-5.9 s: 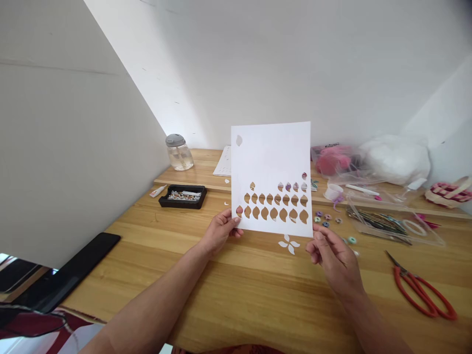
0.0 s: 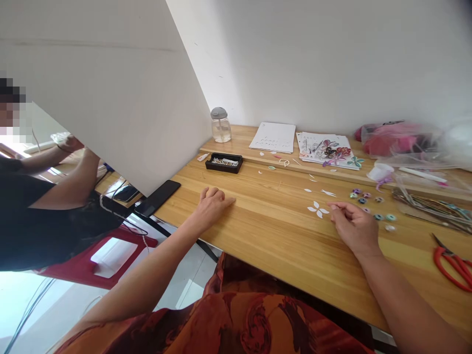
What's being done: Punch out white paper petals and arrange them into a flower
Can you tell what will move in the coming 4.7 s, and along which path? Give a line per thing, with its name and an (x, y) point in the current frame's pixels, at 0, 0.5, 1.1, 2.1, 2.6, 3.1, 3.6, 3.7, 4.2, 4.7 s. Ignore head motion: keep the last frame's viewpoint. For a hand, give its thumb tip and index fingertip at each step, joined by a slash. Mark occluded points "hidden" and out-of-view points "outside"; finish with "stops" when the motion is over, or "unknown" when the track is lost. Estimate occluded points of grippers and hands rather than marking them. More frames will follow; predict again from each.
left hand: (219, 204)/(235, 201) (201, 186)/(213, 180) (205, 178)/(207, 179) (267, 176)/(267, 180) (259, 170)/(256, 181) (259, 170)/(259, 169) (260, 170)/(261, 175) (260, 171)/(261, 175) (273, 176)/(280, 168) (282, 174)/(290, 165)

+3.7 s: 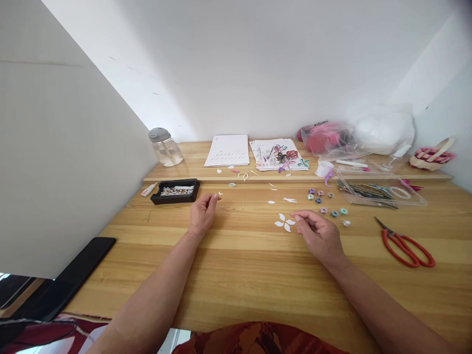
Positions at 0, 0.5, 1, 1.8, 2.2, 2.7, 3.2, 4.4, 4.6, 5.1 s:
left hand: (216, 196)/(220, 198) (234, 196)/(239, 184) (243, 189)/(249, 178) (255, 186)/(251, 175) (254, 184)/(251, 178) (253, 182)/(251, 177) (258, 185)/(253, 177) (276, 237)/(261, 243) (280, 240)/(264, 244) (271, 230)/(265, 235)

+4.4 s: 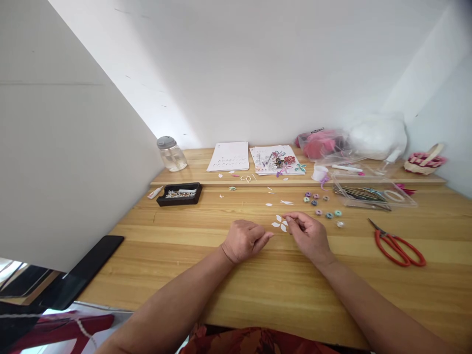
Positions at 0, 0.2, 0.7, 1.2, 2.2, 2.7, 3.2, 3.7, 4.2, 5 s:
left hand: (271, 234)/(257, 241) (274, 237)/(260, 242) (266, 228)/(261, 233) (257, 219)/(261, 218) (251, 212)/(251, 214) stops
right hand: (287, 218)/(283, 218) (286, 218)/(283, 218) (288, 216)/(285, 216) (290, 216)/(286, 217) (336, 206)/(331, 205) (337, 221)/(336, 220) (347, 219)/(341, 220) (348, 220)/(344, 218) (344, 224)/(341, 220) (341, 222)/(340, 220)

